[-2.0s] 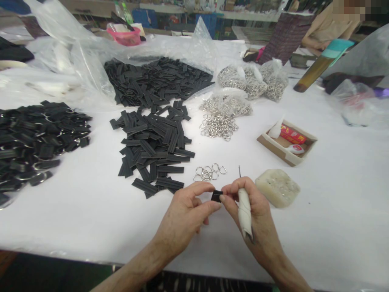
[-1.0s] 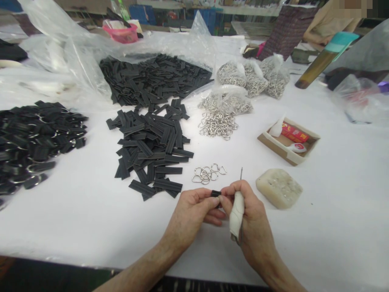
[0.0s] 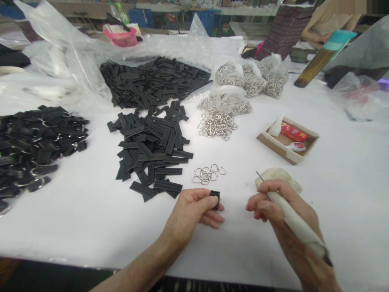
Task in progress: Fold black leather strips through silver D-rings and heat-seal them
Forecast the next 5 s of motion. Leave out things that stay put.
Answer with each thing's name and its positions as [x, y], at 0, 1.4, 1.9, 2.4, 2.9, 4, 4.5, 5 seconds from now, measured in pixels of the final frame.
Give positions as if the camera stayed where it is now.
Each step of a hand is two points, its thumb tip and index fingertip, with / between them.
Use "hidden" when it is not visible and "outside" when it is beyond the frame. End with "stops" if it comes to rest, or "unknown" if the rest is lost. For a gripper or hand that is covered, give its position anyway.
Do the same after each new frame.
white-wrapped heat-sealing tool: [295, 221] [363, 218] [376, 229] [337, 209] [324, 197] outside [338, 252] [291, 235]
folded black strip with D-ring: [215, 200] [256, 202] [258, 203] [259, 205] [259, 212] [253, 205] [215, 213] hidden
left hand: [220, 199]/[223, 208] [264, 202]/[263, 213] [267, 206]/[268, 214] [264, 210]/[270, 219] [266, 215]/[269, 227] [261, 203]/[260, 213] [219, 212]/[221, 216] [92, 180]/[97, 170]
right hand: [255, 197]/[257, 192] [309, 190]/[314, 207] [316, 201]/[319, 220] [291, 194]/[298, 210] [283, 190]/[296, 208] [326, 219]/[326, 236] unknown

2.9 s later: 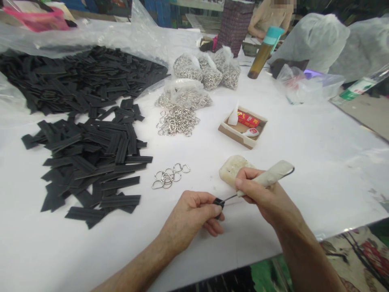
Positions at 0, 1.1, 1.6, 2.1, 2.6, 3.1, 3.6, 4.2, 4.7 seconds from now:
white-wrapped heat-sealing tool: [264, 179] [323, 237] [274, 229] [241, 223] [170, 210] [176, 217] [191, 220] [204, 204] [181, 250]
folded black strip with D-ring: [218, 207] [210, 202] [168, 223] hidden hidden hidden hidden hidden hidden
black leather strip: [120, 204] [120, 204] [120, 204] [120, 204] [123, 210] [125, 209] [161, 228] [164, 215] [164, 216]
silver D-ring: hidden hidden hidden hidden hidden [163, 196] [172, 210] [165, 207] [165, 210]
left hand: [223, 208]/[227, 219] [217, 198]/[217, 208] [170, 222]/[176, 225] outside [110, 223]/[130, 212] [117, 216]/[133, 219] [163, 229]/[171, 231] [162, 225]/[171, 191] [168, 223]/[172, 203]
right hand: [234, 180]/[246, 195] [263, 201]/[266, 216] unknown

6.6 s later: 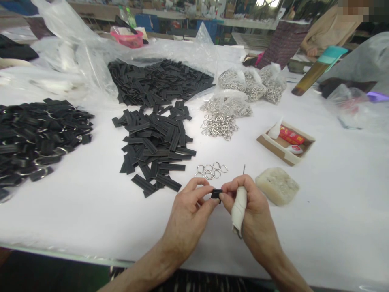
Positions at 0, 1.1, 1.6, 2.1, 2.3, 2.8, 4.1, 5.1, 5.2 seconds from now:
white-wrapped heat-sealing tool: [239, 208] [238, 206] [344, 236] [387, 231] outside [357, 207] [324, 198] [348, 203] [351, 207]
black leather strip: [216, 194] [215, 194] [218, 196] [227, 193] [246, 195] [252, 197] [256, 203] [249, 203] [249, 202]
silver D-ring: [218, 200] [217, 202] [219, 205] hidden hidden hidden [258, 211] hidden hidden
left hand: [220, 197]/[222, 194] [220, 194]/[223, 199] [222, 194]/[226, 202] [234, 191]/[236, 200] [252, 194]/[253, 204] [258, 196]/[259, 203] [261, 205]/[265, 211] [257, 203]/[257, 212] [255, 202]/[256, 211]
right hand: [223, 192]/[228, 192] [225, 189]/[229, 191] [296, 203]/[294, 203] unknown

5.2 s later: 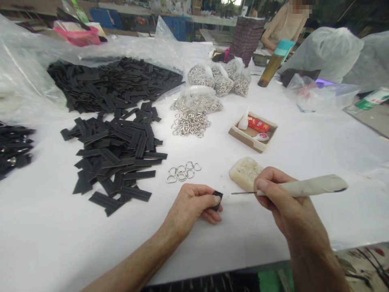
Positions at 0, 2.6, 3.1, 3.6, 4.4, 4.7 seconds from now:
white-wrapped heat-sealing tool: [298, 187] [246, 250] [179, 203] [171, 211] [165, 242] [167, 242]
black leather strip: [104, 201] [94, 207] [140, 196] [141, 206] [162, 211] [164, 216]
silver D-ring: hidden [160, 188] [160, 188] [163, 188] [152, 208] [157, 205]
left hand: [223, 199]/[224, 208] [83, 214]/[104, 205] [145, 193]/[151, 192] [147, 202]/[153, 204] [166, 209]/[176, 195] [168, 213]/[175, 185]
right hand: [256, 180]/[264, 196] [219, 220]/[219, 218] [178, 189]/[169, 189] [173, 192]/[169, 201] [168, 214]/[165, 218] [169, 215]/[161, 218]

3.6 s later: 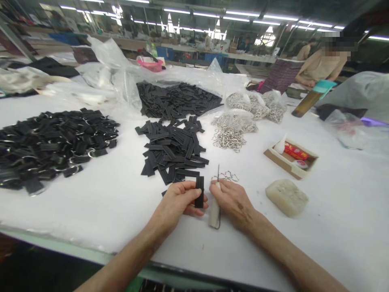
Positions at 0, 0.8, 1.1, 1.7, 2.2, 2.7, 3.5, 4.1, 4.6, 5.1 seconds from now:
white-wrapped heat-sealing tool: [215, 206] [224, 225] [226, 225] [234, 235] [245, 235] [247, 220] [248, 218] [247, 214] stops
black leather strip: [199, 192] [216, 201] [218, 205] [218, 199] [221, 201] [223, 202] [225, 203] stops
silver D-ring: [214, 183] [220, 192] [220, 192] [218, 194] [225, 205] [226, 210] [227, 211] stops
left hand: [205, 190]/[207, 194] [218, 201]/[223, 193] [221, 204]/[223, 183] [222, 201]/[224, 192] [226, 200]/[228, 206] [229, 207]/[235, 207] [228, 209]/[236, 210] [232, 207]/[232, 212] stops
right hand: [218, 191]/[213, 197] [228, 202]/[220, 206] [227, 204]/[220, 205] [231, 215]/[222, 224] [231, 211]/[235, 209] [231, 205]/[238, 205] [231, 202]/[236, 201] stops

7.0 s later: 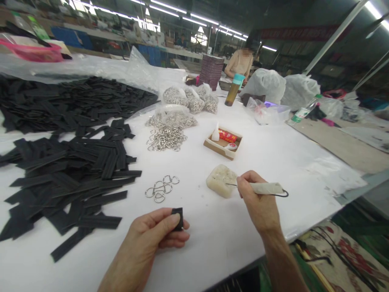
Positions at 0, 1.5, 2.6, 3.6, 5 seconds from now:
white-wrapped heat-sealing tool: [263, 188] [223, 192] [249, 227] [193, 252] [179, 240]
black leather strip: [177, 219] [183, 231] [170, 231] hidden hidden
black leather strip: [100, 221] [100, 221] [100, 221] [100, 221] [142, 242]
left hand: [184, 213]/[187, 222] [187, 228]/[193, 239] [175, 224]/[180, 235] unknown
right hand: [239, 178]/[243, 191] [198, 195]/[207, 212] [211, 217]/[217, 202] [169, 233]/[169, 225] [160, 218]/[158, 219]

